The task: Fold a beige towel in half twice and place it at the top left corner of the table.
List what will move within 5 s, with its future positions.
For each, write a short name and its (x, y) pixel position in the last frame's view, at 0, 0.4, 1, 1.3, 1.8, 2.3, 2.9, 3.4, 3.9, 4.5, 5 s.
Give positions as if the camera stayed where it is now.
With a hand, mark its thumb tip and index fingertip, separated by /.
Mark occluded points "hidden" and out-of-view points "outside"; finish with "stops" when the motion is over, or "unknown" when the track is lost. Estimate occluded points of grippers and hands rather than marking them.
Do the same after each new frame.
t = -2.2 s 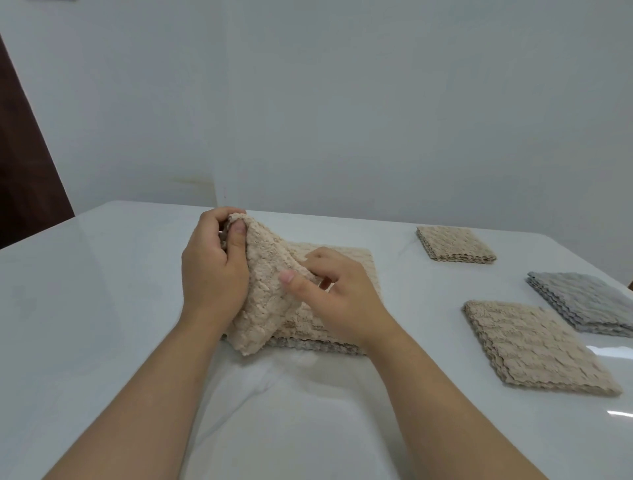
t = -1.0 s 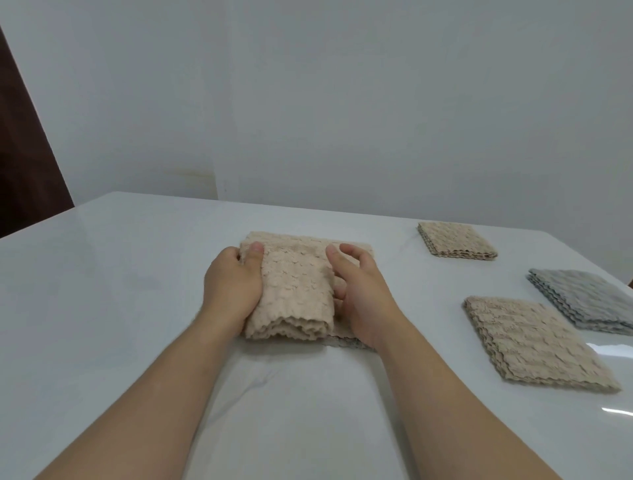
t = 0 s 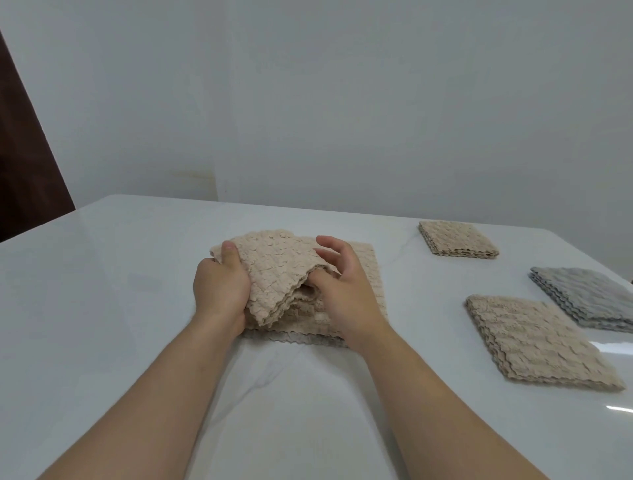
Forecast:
beige textured towel: (275, 272) (283, 275) (278, 275) (290, 272) (279, 270) (279, 268) (285, 267) (285, 270) (300, 275) (296, 276) (300, 297)
left hand: (224, 237)/(233, 261) (232, 239)/(236, 261) (233, 239)/(235, 260) (246, 240)/(242, 257) (227, 238)/(231, 261) (232, 237)/(237, 258) (233, 236)/(237, 256) (238, 227)/(245, 241) (267, 236)/(275, 263) (267, 238)/(259, 260) (267, 236)/(274, 263)
right hand: (308, 271)/(315, 237) (334, 275)/(326, 240) (318, 280)/(320, 246) (339, 286)/(333, 250) (338, 289)/(326, 262) (319, 286)/(313, 259) (329, 279)/(322, 256) (339, 254)/(325, 259) (335, 245)/(335, 268) (332, 248)/(337, 274) (350, 246)/(339, 260)

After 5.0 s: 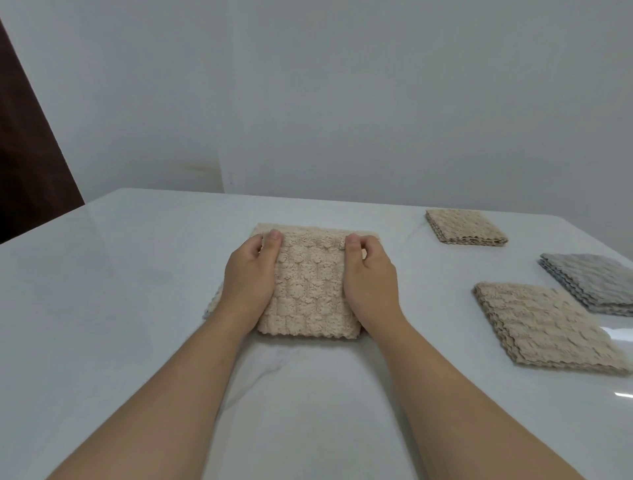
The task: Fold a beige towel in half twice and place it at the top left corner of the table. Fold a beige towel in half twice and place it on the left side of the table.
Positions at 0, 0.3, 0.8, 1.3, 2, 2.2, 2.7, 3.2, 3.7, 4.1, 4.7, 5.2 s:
beige textured towel: (310, 284) (316, 286) (306, 273) (294, 248) (214, 201) (212, 206) (220, 212) stops
left hand: (274, 226)/(282, 252) (276, 233)/(282, 260) (271, 238)/(263, 235) (266, 241)/(284, 231) (201, 195)/(212, 194) (200, 199)/(211, 199) (204, 185)/(207, 179) (219, 205)/(217, 197) (224, 202)/(228, 208) (277, 245)/(277, 232) (265, 266)/(259, 274) (267, 267)/(262, 260)
right hand: (358, 234)/(346, 249) (363, 236)/(352, 251) (348, 249)/(346, 242) (333, 233)/(325, 229) (240, 206)/(238, 205) (239, 209)/(234, 213) (239, 204)/(243, 194) (235, 212)/(243, 209) (249, 205)/(257, 206) (321, 245)/(326, 238) (381, 267)/(385, 288) (381, 259)/(374, 247)

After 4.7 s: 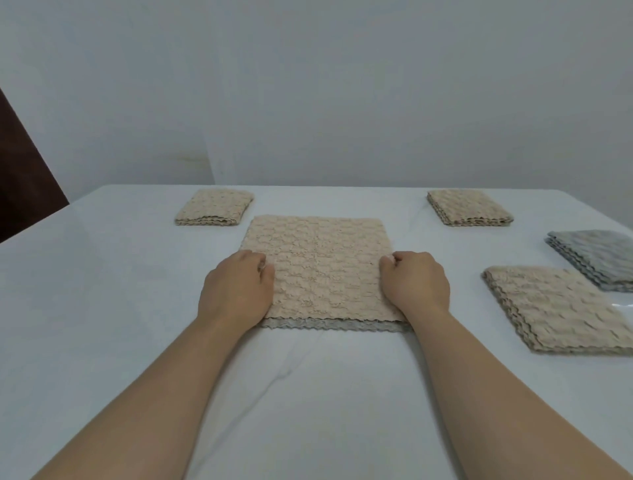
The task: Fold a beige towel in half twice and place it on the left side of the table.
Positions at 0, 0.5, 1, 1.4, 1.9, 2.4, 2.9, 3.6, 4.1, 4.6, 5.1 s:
beige textured towel: (319, 264) (320, 265) (302, 268) (302, 267) (306, 275) (304, 269) (300, 299) (309, 285) (313, 269) (328, 271) (345, 272)
left hand: (267, 263)/(261, 271) (269, 264)/(263, 257) (272, 263)/(266, 220) (269, 266)/(279, 261) (295, 257)/(292, 237) (273, 255)/(273, 237) (273, 258)/(294, 281) (263, 273)/(272, 243) (253, 262)/(256, 250) (293, 290)/(275, 282) (298, 316)/(285, 291)
right hand: (388, 257)/(393, 278) (388, 248)/(379, 235) (356, 260)/(329, 225) (336, 281)/(320, 243) (326, 294)/(320, 265) (360, 260)/(356, 243) (378, 237)/(367, 267) (374, 276)/(369, 236) (384, 261)/(393, 240) (395, 257)/(400, 242) (401, 250)/(399, 253)

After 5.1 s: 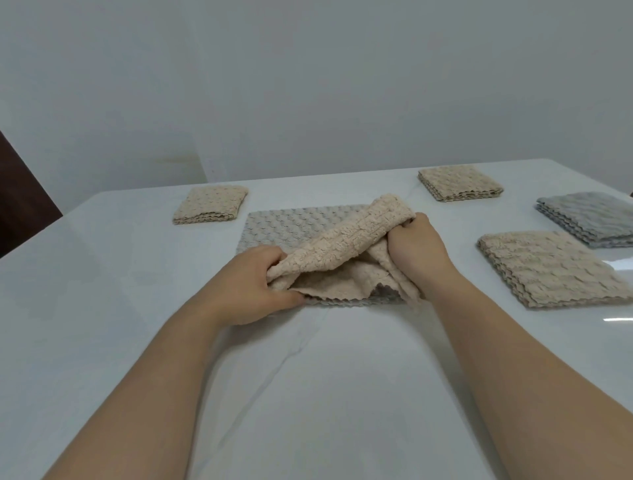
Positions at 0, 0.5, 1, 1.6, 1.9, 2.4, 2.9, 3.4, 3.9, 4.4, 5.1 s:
beige textured towel: (344, 253) (343, 247) (341, 255) (332, 273) (325, 270) (327, 269) (330, 274) (336, 276) (341, 279) (341, 279) (341, 273)
left hand: (303, 297)/(288, 275) (254, 257)/(273, 231) (274, 260)/(275, 246) (284, 260)/(292, 261) (255, 248)/(273, 226) (265, 252)/(273, 238) (272, 265)/(280, 267) (266, 266)/(275, 256) (267, 287)/(273, 271) (272, 304)/(283, 295) (350, 318)/(346, 286)
right hand: (396, 226)/(394, 230) (415, 227)/(417, 208) (410, 234)/(402, 203) (406, 227)/(393, 202) (402, 228)/(393, 207) (409, 240)/(398, 222) (406, 253)/(406, 251) (407, 278)/(409, 262) (425, 286)/(427, 280) (409, 299)/(424, 295) (380, 292)/(383, 289)

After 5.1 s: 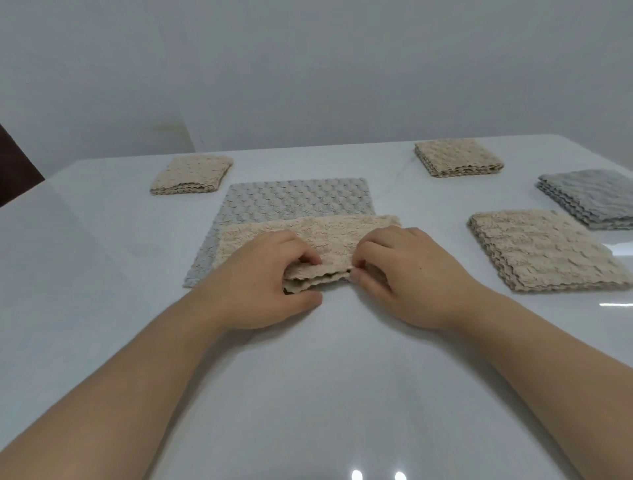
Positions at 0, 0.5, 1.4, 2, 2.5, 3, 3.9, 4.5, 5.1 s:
beige textured towel: (315, 249) (313, 244) (313, 224) (315, 220) (318, 213) (315, 247) (315, 283) stops
left hand: (321, 297)/(320, 263) (305, 254)/(316, 246) (243, 211)/(233, 203) (231, 194)/(215, 199) (224, 189)/(219, 197) (235, 252)/(231, 235) (239, 306)/(235, 293) (324, 265)/(324, 237) (296, 256)/(271, 229)
right hand: (355, 270)/(360, 267) (343, 264)/(355, 249) (396, 211)/(408, 223) (411, 210)/(408, 215) (416, 201)/(413, 205) (418, 234)/(407, 242) (401, 273)/(427, 281) (330, 257)/(327, 228) (348, 251)/(371, 225)

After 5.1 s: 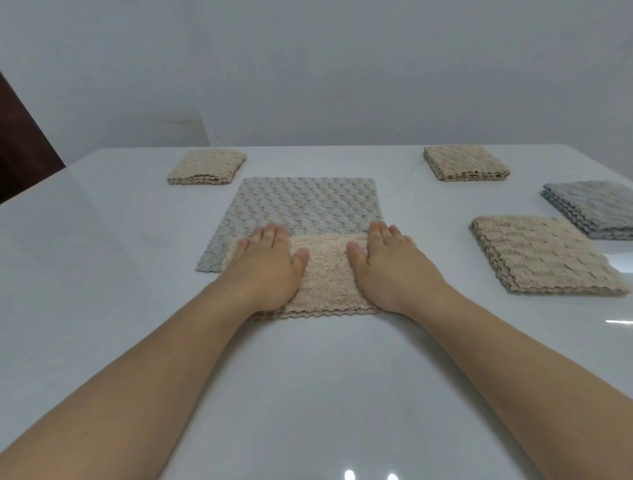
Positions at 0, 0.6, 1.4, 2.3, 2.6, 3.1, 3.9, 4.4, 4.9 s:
beige textured towel: (324, 274) (324, 274) (326, 267) (324, 226) (327, 216) (340, 249) (345, 252) (357, 227) (356, 229)
left hand: (303, 247)/(281, 221) (253, 230)/(253, 244) (254, 214)/(248, 215) (266, 181)/(253, 181) (275, 183)/(289, 182) (323, 199)/(319, 172) (354, 231)/(322, 188) (353, 228)/(339, 205) (348, 219)/(336, 210)
right hand: (353, 245)/(376, 223) (392, 219)/(399, 245) (404, 219)/(402, 230) (404, 182)/(401, 167) (397, 219)/(368, 192) (350, 218)/(344, 205) (363, 208)/(363, 188) (386, 188)/(392, 180) (381, 183)/(387, 188)

